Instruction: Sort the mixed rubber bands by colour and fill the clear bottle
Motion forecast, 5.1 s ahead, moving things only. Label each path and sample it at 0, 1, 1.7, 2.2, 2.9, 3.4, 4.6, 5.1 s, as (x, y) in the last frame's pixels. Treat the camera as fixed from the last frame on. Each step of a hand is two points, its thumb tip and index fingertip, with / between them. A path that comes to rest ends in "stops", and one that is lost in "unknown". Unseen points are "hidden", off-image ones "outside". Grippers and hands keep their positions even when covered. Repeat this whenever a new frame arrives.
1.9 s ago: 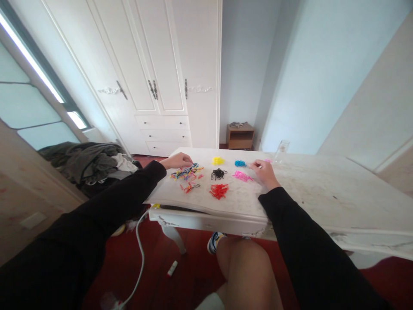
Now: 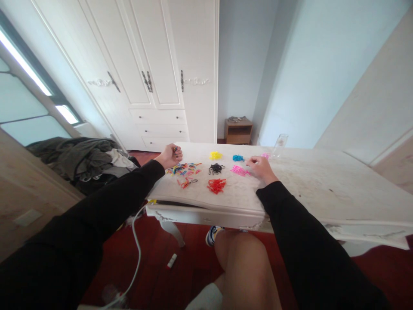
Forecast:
small bunch of mixed rubber bands: (176, 152) (203, 149) (204, 151) (204, 152) (204, 154) (207, 156) hidden hidden
left hand: (181, 148)/(176, 149) (208, 144)/(206, 147) (209, 143)/(206, 151) (207, 147)/(210, 150) (208, 143)/(207, 153) (210, 150)/(209, 154) (210, 160)/(208, 162) (214, 156)/(210, 160)
right hand: (247, 162)/(249, 168) (249, 156)/(251, 161) (207, 150)/(208, 152) (220, 150)/(219, 153) (205, 151)/(206, 153) (211, 146)/(213, 148) (242, 151)/(239, 151) (212, 159)/(213, 155)

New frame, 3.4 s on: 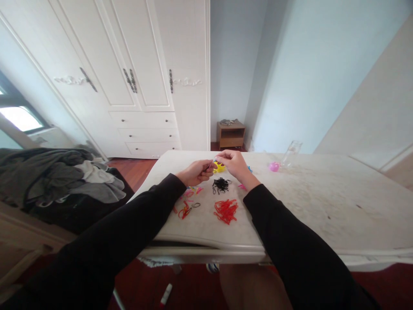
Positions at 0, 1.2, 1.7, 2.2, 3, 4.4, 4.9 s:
left hand: (213, 162)/(213, 167) (212, 174)/(210, 176) (219, 169)/(213, 174) (223, 167)/(215, 170) (222, 173)/(220, 178) (213, 158)/(212, 168) (217, 164)/(213, 171)
right hand: (215, 157)/(217, 159) (249, 160)/(246, 161) (217, 173)/(217, 169) (215, 169)/(221, 166) (252, 159)/(250, 158) (215, 166)/(215, 168) (224, 164)/(227, 165)

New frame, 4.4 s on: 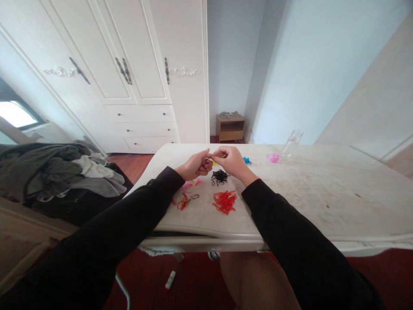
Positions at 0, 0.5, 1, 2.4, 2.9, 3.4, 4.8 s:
left hand: (212, 149)/(210, 160) (215, 156)/(211, 163) (214, 160)/(214, 166) (212, 161)/(216, 160) (213, 161)/(218, 161) (214, 163)/(219, 160) (204, 147)/(207, 149)
right hand: (214, 158)/(214, 159) (223, 155)/(226, 157) (245, 170)/(246, 171) (217, 157)/(217, 159) (218, 161)/(218, 164) (222, 165)/(222, 169) (213, 179)/(210, 182)

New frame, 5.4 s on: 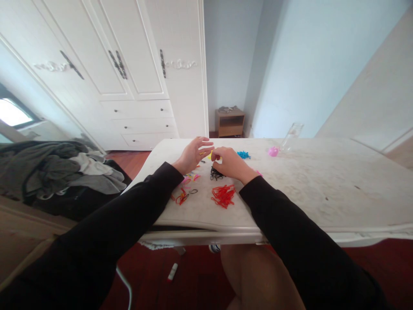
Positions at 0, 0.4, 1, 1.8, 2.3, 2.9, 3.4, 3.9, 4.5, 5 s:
small bunch of mixed rubber bands: hidden hidden hidden (191, 173) (191, 173) (190, 170) (198, 154) (195, 152) (198, 156) (202, 160)
left hand: (203, 138)/(208, 141) (198, 135)/(203, 137) (205, 137)/(210, 140) (200, 146)/(200, 146) (190, 179)/(199, 169) (194, 173)/(192, 170) (205, 158)/(201, 155) (197, 152)/(196, 144) (205, 154)/(202, 152) (210, 157)/(210, 157)
right hand: (216, 163)/(211, 163) (204, 169)/(205, 169) (210, 157)/(208, 161) (215, 155)/(213, 153) (217, 154)/(215, 155) (217, 154)/(217, 159) (210, 157)/(209, 157) (210, 156)/(211, 159) (208, 156)/(210, 155) (216, 151)/(215, 153)

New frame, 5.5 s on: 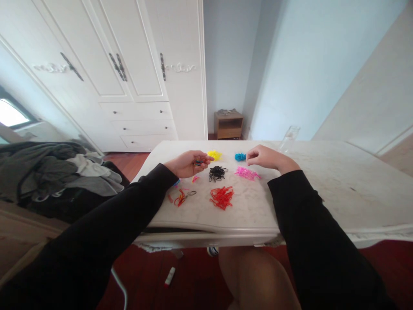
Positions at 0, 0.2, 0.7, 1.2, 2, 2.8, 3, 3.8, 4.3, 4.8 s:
red rubber band: hidden hidden hidden hidden hidden (224, 175) (221, 185) hidden hidden hidden
left hand: (207, 158)/(211, 157) (207, 158)/(210, 158) (207, 159)/(211, 158) (208, 160)/(217, 158) (210, 155)/(219, 161) (205, 153)/(215, 157) (204, 152)/(213, 156) (211, 153)/(219, 157) stops
right hand: (249, 164)/(253, 166) (248, 163)/(253, 166) (237, 166)/(247, 170) (219, 160)/(221, 162) (210, 163)/(211, 164) (224, 174)/(222, 176) (227, 186)/(218, 186) (208, 163)/(206, 166) (214, 165)/(215, 163) (212, 165)/(214, 164)

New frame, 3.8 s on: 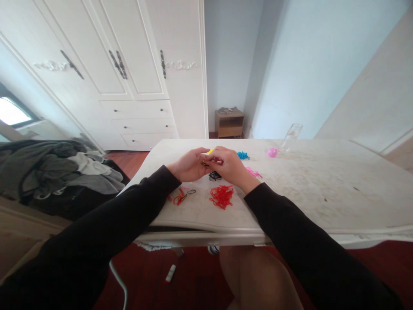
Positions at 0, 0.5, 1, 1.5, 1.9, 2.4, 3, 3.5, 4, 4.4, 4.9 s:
blue rubber band: hidden hidden hidden hidden (211, 165) (242, 147) hidden hidden hidden hidden hidden
left hand: (211, 152)/(219, 155) (209, 160)/(219, 155) (210, 157)/(221, 155) (214, 160)/(225, 161) (214, 161)/(225, 164) (208, 152)/(218, 157) (205, 150)/(216, 152) (211, 156)/(224, 155) (212, 159)/(220, 157) (212, 155)/(218, 155) (209, 163)/(223, 158)
right hand: (208, 162)/(206, 164) (214, 164)/(215, 162) (212, 164)/(214, 163) (215, 167)/(212, 168) (217, 166)/(214, 168) (245, 148)/(242, 148) (242, 145)/(239, 147) (209, 169)/(208, 169) (216, 160)/(215, 163) (210, 161)/(209, 165) (212, 164)/(210, 166)

